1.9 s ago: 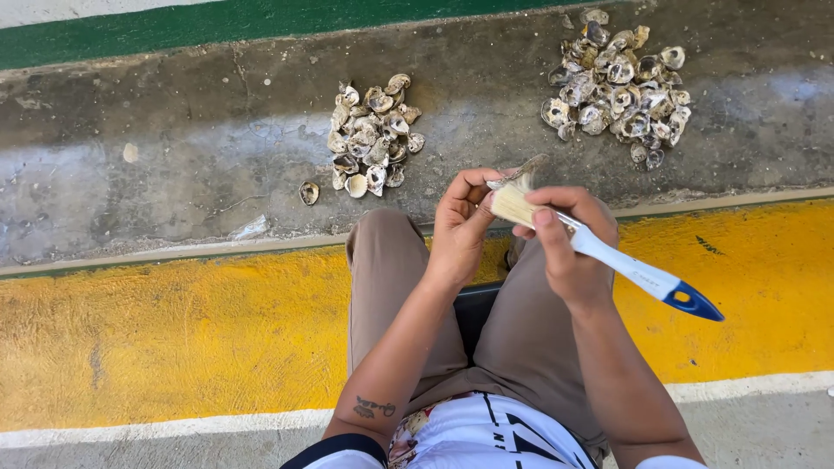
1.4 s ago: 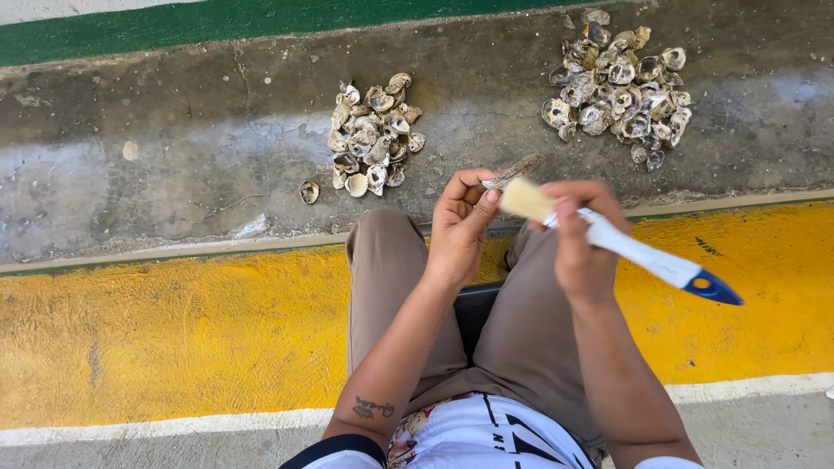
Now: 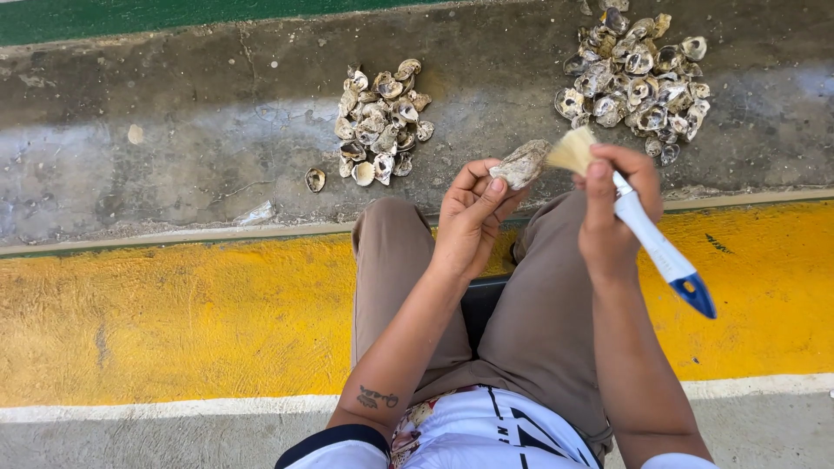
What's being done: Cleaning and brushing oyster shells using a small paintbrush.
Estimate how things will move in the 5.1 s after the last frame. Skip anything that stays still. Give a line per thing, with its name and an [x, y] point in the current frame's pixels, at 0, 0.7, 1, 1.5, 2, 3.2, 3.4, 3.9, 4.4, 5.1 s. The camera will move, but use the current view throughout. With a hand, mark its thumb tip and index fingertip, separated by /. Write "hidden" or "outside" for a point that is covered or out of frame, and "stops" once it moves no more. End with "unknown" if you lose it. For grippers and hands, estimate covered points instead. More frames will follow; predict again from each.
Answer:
white and blue paintbrush: [639, 221] [624, 232] [593, 239] [622, 251] [654, 213] [614, 247] [561, 261] [590, 241] [594, 251] [590, 270]
oyster shell with dark interior: [521, 164] [518, 162] [518, 166] [530, 173] [552, 173] [499, 198] [507, 195] [506, 190] [508, 191] [512, 201]
left hand: [497, 180]/[499, 166] [492, 177]/[495, 163] [499, 185]/[498, 169] [510, 188]/[513, 176] [524, 201]/[529, 189] [472, 177]/[504, 165] [467, 173]/[508, 166] [485, 189]/[504, 164] [482, 197]/[503, 165] [484, 202]/[511, 175]
right hand: [599, 166]/[596, 156] [594, 180]/[598, 163] [537, 197]/[543, 180] [572, 200]/[579, 187] [609, 178]/[621, 145] [555, 213]/[544, 198] [506, 231]/[507, 211] [541, 203]/[551, 177] [533, 214]/[545, 191] [528, 239]/[529, 214]

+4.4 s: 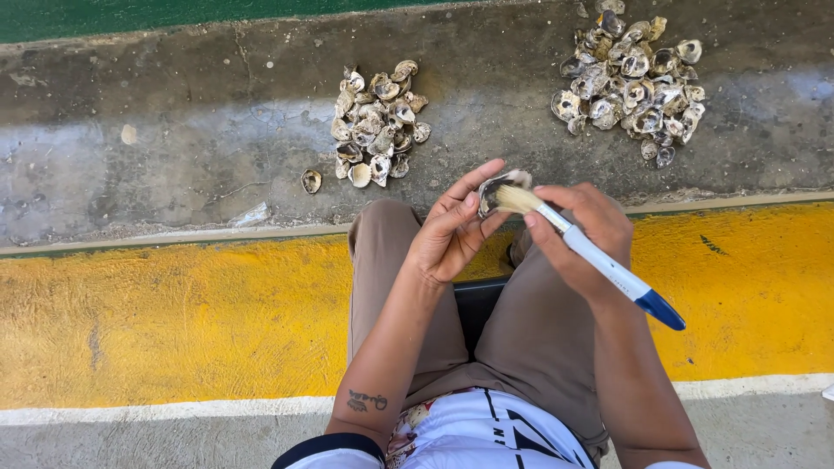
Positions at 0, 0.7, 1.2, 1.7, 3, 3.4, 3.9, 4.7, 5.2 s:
white and blue paintbrush: [588, 251] [584, 271] [562, 279] [603, 260] [530, 257] [563, 247] [578, 240] [552, 244] [534, 270]
left hand: [476, 195]/[497, 163] [478, 201]/[506, 173] [480, 190]/[511, 178] [478, 184]/[514, 174] [461, 174]/[500, 155] [459, 175]/[494, 157] [455, 173]/[493, 156] [461, 178]/[494, 163] [454, 169]/[507, 158]
right hand: [528, 213]/[540, 190] [522, 239]/[523, 214] [508, 238]/[517, 215] [557, 209]/[567, 190] [490, 249]/[494, 216] [524, 222]/[532, 195] [539, 210]/[548, 186] [517, 218]/[523, 197] [491, 250]/[488, 230]

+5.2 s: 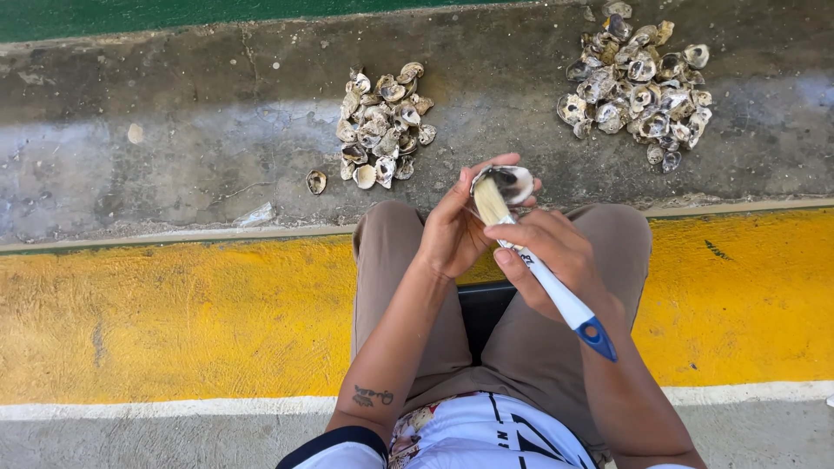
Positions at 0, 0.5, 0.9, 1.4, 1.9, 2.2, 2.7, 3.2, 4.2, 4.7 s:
white and blue paintbrush: [541, 270] [546, 271] [553, 254] [564, 255] [559, 277] [586, 258] [592, 250] [566, 264] [591, 268] [605, 241]
oyster shell with dark interior: [504, 185] [508, 183] [513, 174] [502, 168] [507, 168] stops
right hand: [497, 249]/[494, 230] [504, 250]/[496, 237] [516, 235]/[511, 216] [522, 235]/[515, 217] [519, 255]/[516, 230] [547, 222]/[553, 202] [555, 218]/[564, 189] [528, 248]/[532, 211] [545, 247]/[558, 229] [566, 209]/[577, 197]

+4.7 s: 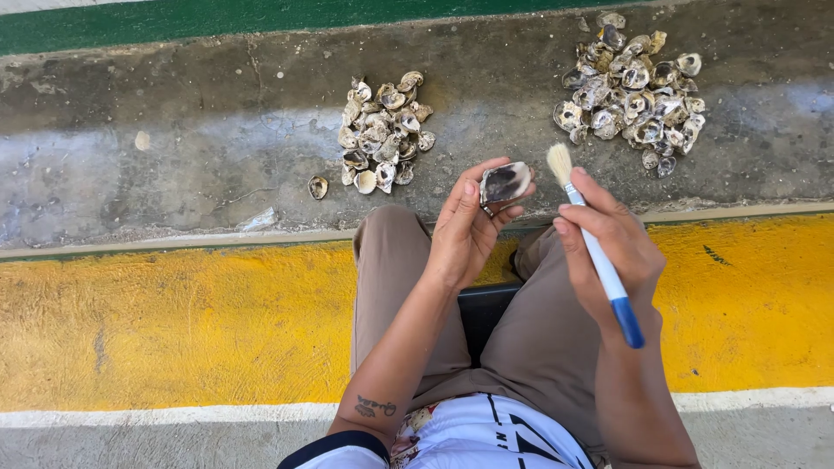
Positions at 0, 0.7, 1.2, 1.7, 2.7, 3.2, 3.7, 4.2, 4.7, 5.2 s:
white and blue paintbrush: [596, 248] [595, 261] [579, 284] [632, 276] [652, 257] [648, 238] [648, 254] [648, 242] [648, 249] [638, 258]
oyster shell with dark interior: [504, 184] [509, 182] [517, 185] [510, 198] [529, 194] [532, 195] [537, 198] [521, 199] stops
left hand: [468, 180]/[504, 160] [468, 178]/[505, 157] [478, 180]/[517, 163] [503, 194]/[513, 174] [517, 215]/[507, 168] [523, 225]/[509, 167] [522, 225]/[515, 176] [507, 220]/[506, 183] [503, 221]/[504, 197] [502, 219]/[498, 200]
right hand: [558, 218]/[569, 206] [548, 235]/[562, 227] [533, 260]/[541, 248] [586, 242]/[594, 232] [618, 223]/[625, 215] [597, 209]/[620, 202] [597, 234]/[614, 216] [603, 224]/[608, 214] [599, 221]/[609, 215] [586, 233]/[597, 223]

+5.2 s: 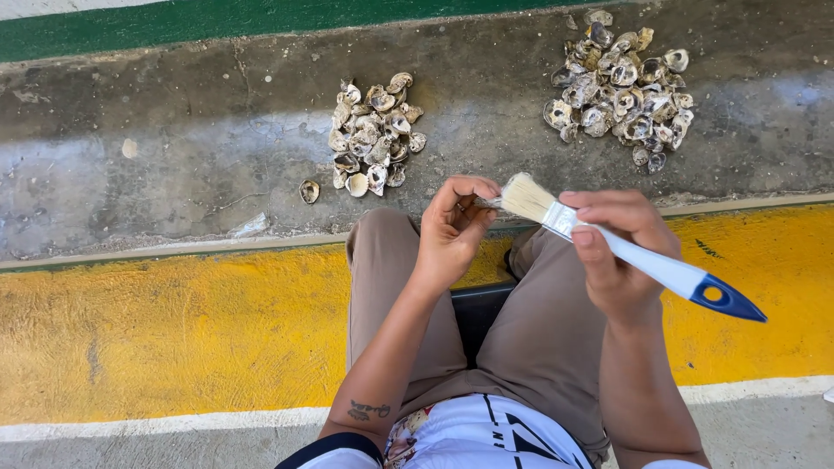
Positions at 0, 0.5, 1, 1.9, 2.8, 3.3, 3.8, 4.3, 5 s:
white and blue paintbrush: [628, 250] [565, 243] [564, 259] [536, 262] [604, 274] [562, 251] [536, 252] [630, 255] [570, 240]
oyster shell with dark interior: [506, 195] [488, 184] [485, 181] [482, 167] [487, 173] [503, 215] [498, 216] [473, 198] [477, 209]
left hand: [493, 216]/[489, 196] [481, 203]/[472, 178] [465, 193]/[463, 174] [466, 190]/[454, 188] [473, 189]/[455, 177] [496, 215]/[490, 195] [492, 225]/[498, 211] [457, 212]/[459, 206] [472, 221]/[464, 207]
right hand: [577, 226]/[586, 217] [525, 225]/[532, 220] [522, 238]/[530, 226] [500, 245]/[509, 238] [560, 247]/[553, 240] [517, 223]/[524, 205] [508, 235]/[503, 206] [629, 235]/[601, 218] [551, 229]/[548, 213]

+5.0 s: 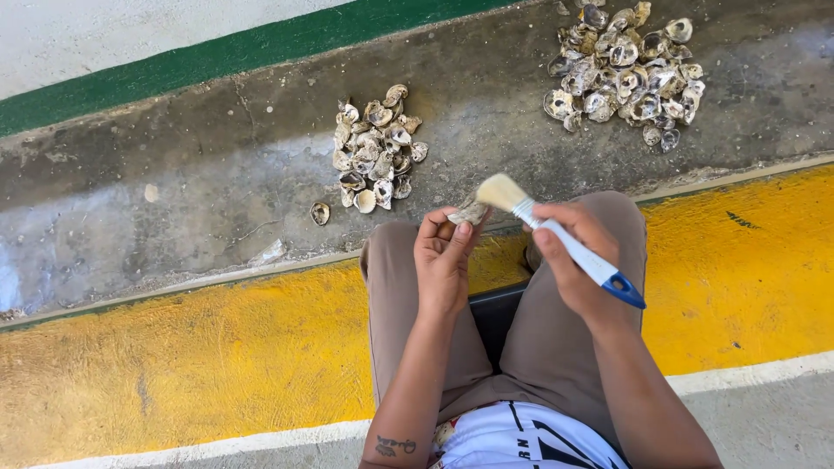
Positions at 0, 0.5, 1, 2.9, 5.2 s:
white and blue paintbrush: [563, 240] [565, 244] [531, 263] [596, 163] [559, 174]
oyster shell with dark interior: [469, 212] [464, 204] [449, 206] hidden hidden
small grey oyster shell: [572, 121] [572, 121] [572, 121] [572, 121] [578, 85]
left hand: [465, 226]/[457, 212] [459, 223]/[450, 208] [443, 225]/[433, 214] unknown
right hand: [540, 231]/[537, 212] [543, 233]/[543, 217] [509, 252]/[510, 235] [586, 171]/[569, 139] [549, 143]/[555, 84]

